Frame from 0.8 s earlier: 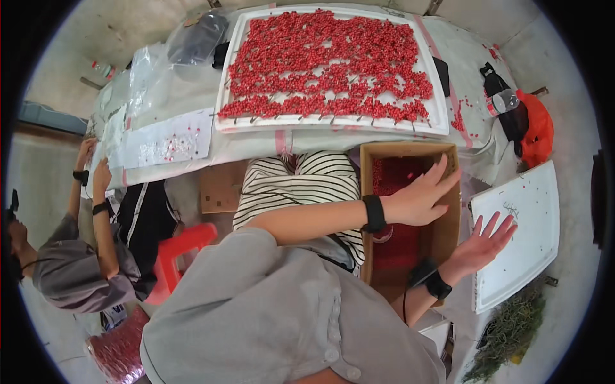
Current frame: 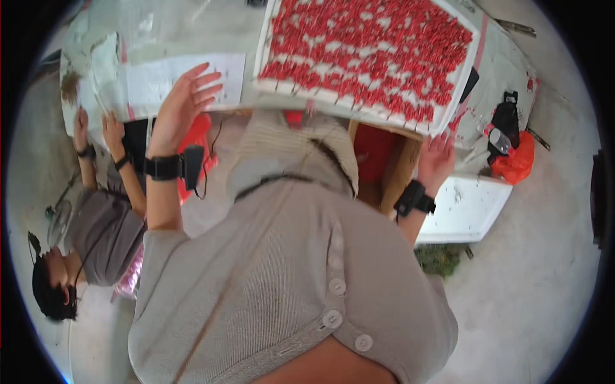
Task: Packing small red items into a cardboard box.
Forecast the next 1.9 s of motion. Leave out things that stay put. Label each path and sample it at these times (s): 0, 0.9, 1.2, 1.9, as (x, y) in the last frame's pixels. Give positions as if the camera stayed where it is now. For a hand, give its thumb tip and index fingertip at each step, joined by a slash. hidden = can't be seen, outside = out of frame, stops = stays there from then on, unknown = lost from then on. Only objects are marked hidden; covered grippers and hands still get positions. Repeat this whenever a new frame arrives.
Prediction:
open cardboard box of red beads: (382, 165) (382, 165) (382, 165) (388, 182)
left hand: (193, 77)/(213, 67) (223, 218)/(226, 213) (214, 196)/(213, 189) (370, 140)/(376, 126)
right hand: (452, 147)/(450, 137) (259, 157)/(257, 152) (353, 159)/(359, 154) (380, 221)/(380, 220)

